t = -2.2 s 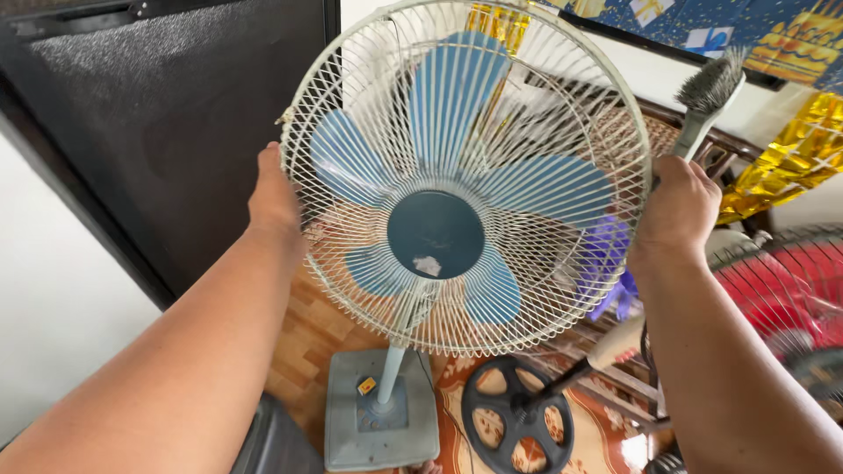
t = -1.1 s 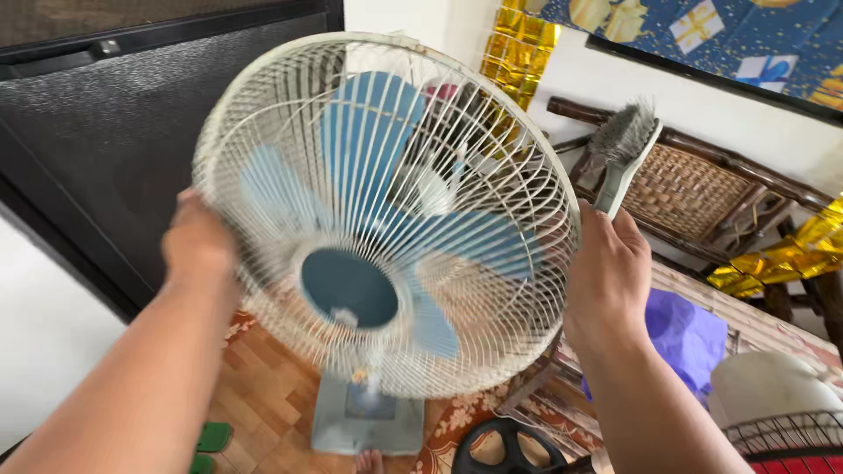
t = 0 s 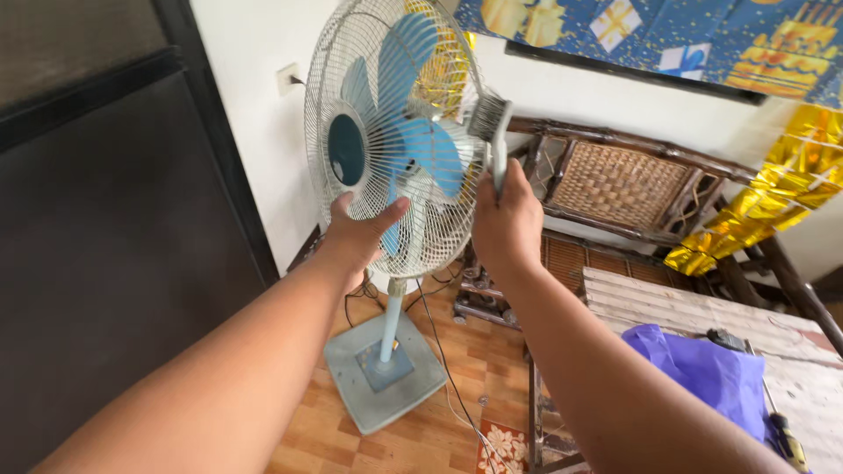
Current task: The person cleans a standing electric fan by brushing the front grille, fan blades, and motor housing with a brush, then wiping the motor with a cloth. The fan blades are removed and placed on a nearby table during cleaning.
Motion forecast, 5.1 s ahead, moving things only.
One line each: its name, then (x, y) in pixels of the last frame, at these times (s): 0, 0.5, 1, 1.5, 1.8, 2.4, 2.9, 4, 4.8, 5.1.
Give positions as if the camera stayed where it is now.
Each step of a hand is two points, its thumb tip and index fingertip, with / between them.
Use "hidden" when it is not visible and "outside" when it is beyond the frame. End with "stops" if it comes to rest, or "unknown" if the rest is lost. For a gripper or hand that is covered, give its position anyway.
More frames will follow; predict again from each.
gray cleaning brush: (498, 142) (459, 159) hidden hidden hidden hidden hidden hidden hidden hidden
left hand: (403, 205)/(350, 197) (375, 219)/(393, 250) outside unknown
right hand: (485, 181)/(492, 182) (450, 193)/(460, 192) outside unknown

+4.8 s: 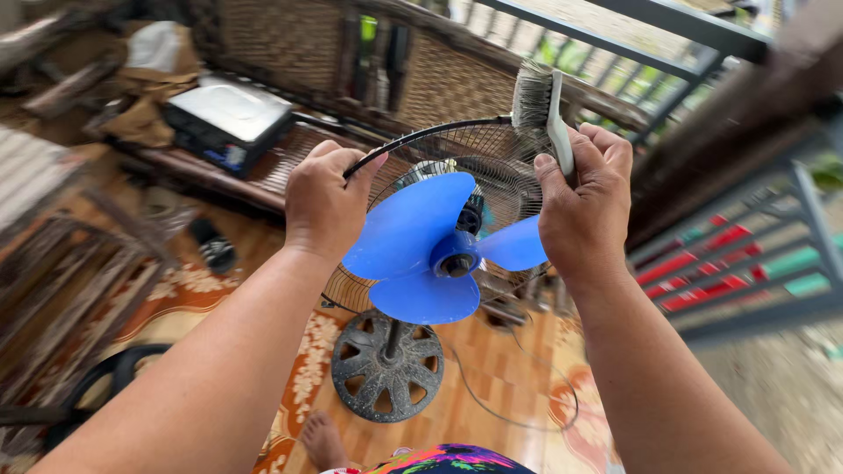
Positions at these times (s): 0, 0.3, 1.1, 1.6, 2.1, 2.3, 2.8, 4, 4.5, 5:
gray cleaning brush: (549, 118) (374, 72) (273, 20) (225, 9) outside outside outside (205, 144) stops
black standing fan: (441, 237) (313, 197) (250, 135) (226, 135) (228, 70) (228, 97) (200, 101) (198, 109) stops
blue three-blade fan propeller: (441, 253) (303, 211) (240, 154) (214, 151) (206, 74) (200, 98) (169, 98) (159, 109) stops
black blade lock cap: (454, 265) (322, 220) (257, 174) (237, 173) (221, 97) (216, 121) (181, 117) hidden hidden hidden
left hand: (382, 158)/(371, 162) (222, 125)/(212, 131) (102, 94)/(88, 129) (68, 89)/(64, 131) outside/(77, 14) (99, 8)/(80, 24) (126, 61)/(92, 47) (221, 176)/(202, 179) (228, 191)/(212, 178) (190, 140)/(230, 158)
right hand: (542, 156)/(550, 126) (381, 114)/(381, 71) (276, 42)/(288, 29) (237, 47)/(234, 31) outside (238, 18)/(253, 6) (206, 8)/(226, 0) (229, 151)/(237, 149) (228, 149)/(235, 146) (230, 148)/(231, 146)

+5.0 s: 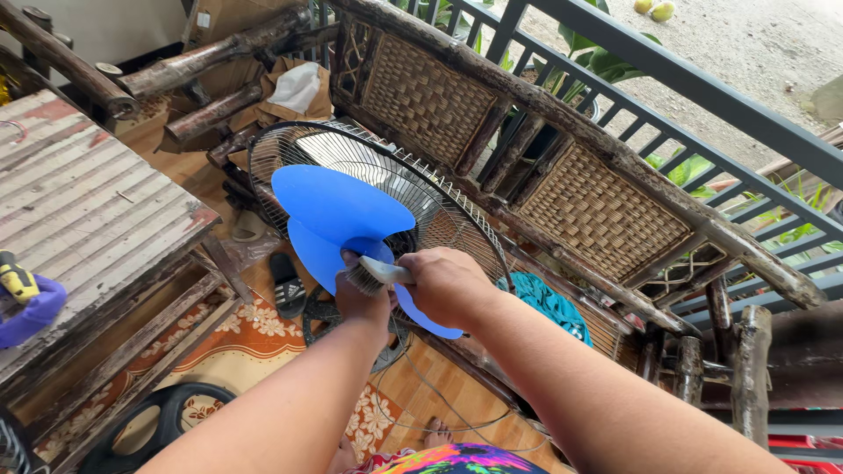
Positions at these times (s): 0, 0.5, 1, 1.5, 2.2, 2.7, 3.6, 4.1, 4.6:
gray cleaning brush: (379, 273) (376, 269) (388, 268) (404, 272) (396, 270) (392, 271) (399, 276) (404, 266) (402, 268)
left hand: (352, 247)/(383, 272) (353, 248)/(371, 258) (352, 261)/(364, 275) (376, 274)/(374, 285) (376, 280)/(366, 288) (367, 279)/(352, 282) (371, 282)/(349, 274) (377, 268)/(365, 278) (360, 264)/(357, 267)
right hand: (405, 288)/(402, 280) (403, 283)/(405, 278) (401, 284)/(404, 265) (422, 287)/(417, 267) (414, 285)/(412, 269) (411, 284)/(409, 269) (412, 291)/(407, 276) (412, 282)/(411, 266) (410, 285)/(408, 268)

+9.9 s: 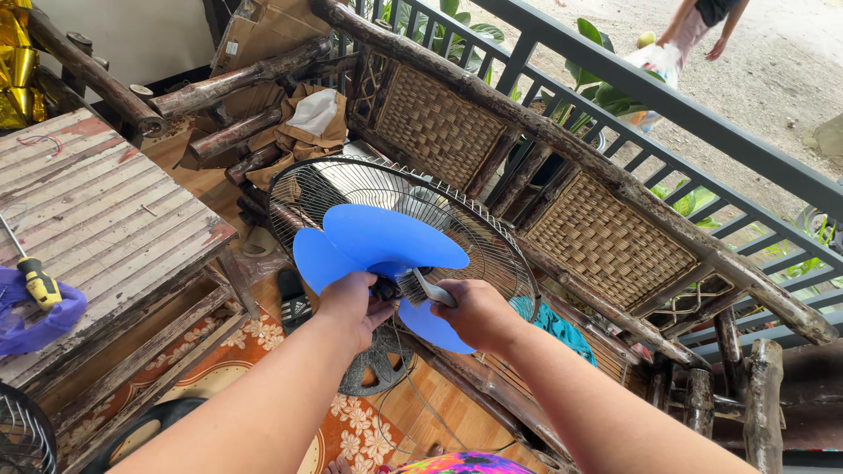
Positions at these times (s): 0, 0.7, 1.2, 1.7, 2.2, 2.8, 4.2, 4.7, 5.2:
gray cleaning brush: (427, 288) (424, 293) (423, 297) (427, 299) (424, 302) (396, 280) (185, 140) (233, 123) (445, 69)
black blade lock cap: (385, 287) (384, 293) (378, 294) (380, 290) (381, 296) (343, 286) outside hidden hidden
left hand: (373, 274)/(374, 276) (371, 284)/(371, 284) (373, 283)/(373, 279) (392, 294)/(380, 290) (395, 306)/(369, 287) (361, 284)/(345, 291) outside (154, 171)/(154, 187) (278, 162)/(268, 169)
right hand: (432, 308)/(431, 297) (430, 311)/(430, 299) (428, 316)/(429, 301) (433, 319)/(432, 303) (433, 321)/(432, 308) (409, 308)/(403, 290) (162, 164)/(167, 182) (206, 139)/(207, 155) (408, 87)/(380, 102)

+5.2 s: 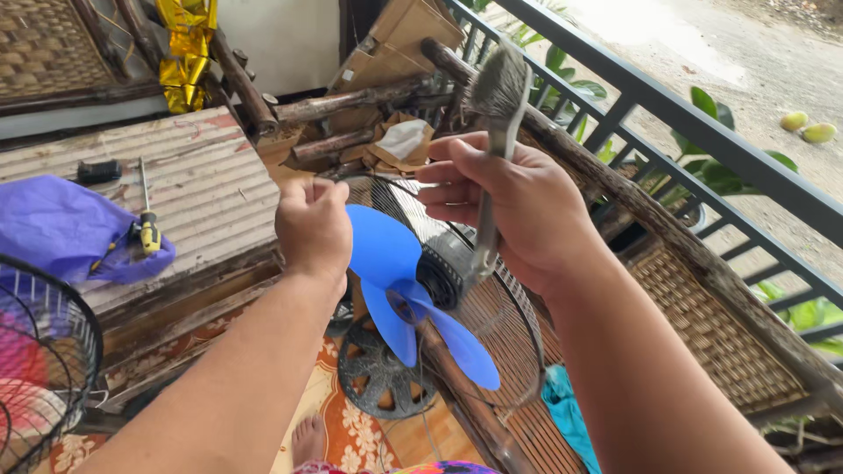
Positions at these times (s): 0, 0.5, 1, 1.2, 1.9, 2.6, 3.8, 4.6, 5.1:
gray cleaning brush: (499, 132) (449, 291) (454, 328) (455, 330) (450, 333) (446, 319) (446, 322) (475, 298) (445, 307)
blue three-blade fan propeller: (406, 292) (398, 299) (405, 295) (407, 291) (410, 280) (403, 284) (388, 294) (402, 294) (405, 296)
left hand: (342, 185)/(334, 189) (394, 315)/(399, 290) (422, 352)/(447, 337) (415, 353)/(440, 336) (407, 325)/(409, 321) (416, 322)/(417, 323) (399, 337)/(398, 330) (410, 324)/(422, 315) (411, 321)/(399, 321)
right hand: (459, 144)/(433, 152) (444, 327)/(452, 329) (445, 358)/(447, 358) (447, 359)/(451, 360) (442, 360)/(450, 362) (436, 343)/(445, 343) (435, 348)/(443, 344) (463, 323)/(466, 323) (443, 332)/(450, 331)

